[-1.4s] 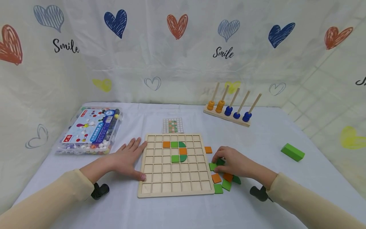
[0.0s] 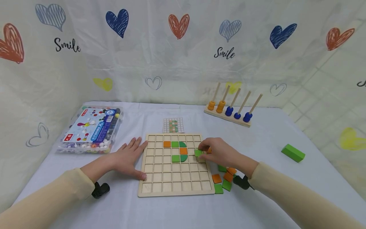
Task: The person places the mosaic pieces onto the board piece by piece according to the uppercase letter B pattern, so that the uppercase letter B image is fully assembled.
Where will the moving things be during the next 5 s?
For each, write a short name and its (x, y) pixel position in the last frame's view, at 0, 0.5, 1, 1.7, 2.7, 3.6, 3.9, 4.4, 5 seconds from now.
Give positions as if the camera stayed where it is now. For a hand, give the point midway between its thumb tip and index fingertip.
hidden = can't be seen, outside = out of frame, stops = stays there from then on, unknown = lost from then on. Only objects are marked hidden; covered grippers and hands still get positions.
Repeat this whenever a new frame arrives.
light green square tile: (198, 153) (173, 149) (167, 151) stops
orange square tile: (209, 150) (209, 150) (209, 150) (209, 150) hidden (209, 150) (209, 150) (210, 147) (178, 152)
right hand: (204, 155) (178, 152) (171, 153) (172, 154) (180, 149) (214, 151) (214, 151) (215, 148) (184, 155)

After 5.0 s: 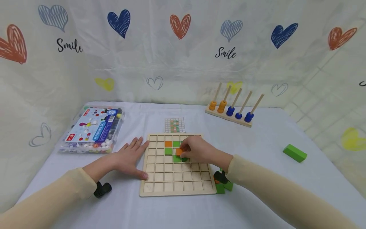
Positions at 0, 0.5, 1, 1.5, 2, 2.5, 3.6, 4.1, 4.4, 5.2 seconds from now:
orange square tile: (180, 152) (169, 157) stops
light green square tile: (224, 167) (224, 167) (224, 167) (224, 167) (224, 167) (224, 167) (223, 167) (223, 166) (218, 160) (175, 165)
right hand: (185, 155) (174, 160) (173, 162) (173, 161) (180, 156) (217, 148) (227, 171) (228, 170) (223, 164) (180, 168)

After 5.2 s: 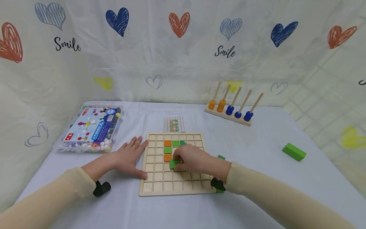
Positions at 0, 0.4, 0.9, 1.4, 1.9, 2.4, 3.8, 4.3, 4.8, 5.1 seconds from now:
light green square tile: (174, 164) (168, 166) stops
orange square tile: (232, 168) (232, 168) (232, 168) (232, 168) (232, 168) (232, 168) (232, 170) (231, 167) (231, 166) (224, 161)
right hand: (179, 167) (173, 169) (172, 170) (172, 170) (171, 169) (171, 168) (235, 169) (236, 168) (237, 168) (229, 164)

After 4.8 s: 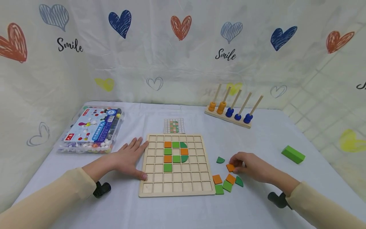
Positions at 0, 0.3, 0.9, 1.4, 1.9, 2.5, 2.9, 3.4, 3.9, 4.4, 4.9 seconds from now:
orange square tile: (230, 167) (224, 163) (188, 163) (179, 167) stops
right hand: (236, 170) (229, 166) (194, 166) (184, 170) (182, 171) (181, 169) (181, 169) (187, 167) (222, 158) (223, 162) (217, 162)

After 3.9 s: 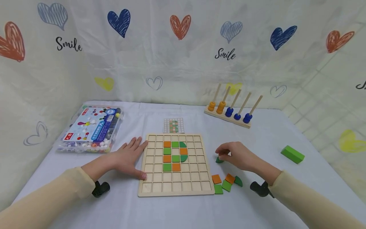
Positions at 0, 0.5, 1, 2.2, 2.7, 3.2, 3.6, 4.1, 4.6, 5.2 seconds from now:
dark green quarter-circle tile: (219, 160) (219, 159) (214, 158) (186, 165) (185, 167) stops
right hand: (222, 157) (222, 162) (216, 162) (191, 164) (188, 165) (188, 167) (189, 168) (194, 164) (217, 160) (219, 179)

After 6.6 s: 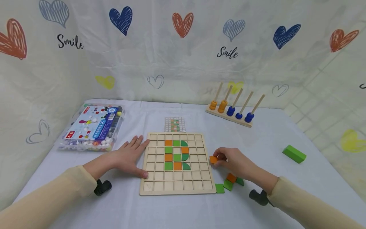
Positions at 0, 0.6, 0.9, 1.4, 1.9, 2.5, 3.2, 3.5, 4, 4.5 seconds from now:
orange square tile: (213, 160) (185, 167) (173, 173) (169, 175) stops
right hand: (219, 163) (190, 170) (178, 176) (173, 179) (173, 178) (173, 177) (202, 167) (219, 162) (230, 172) (233, 183)

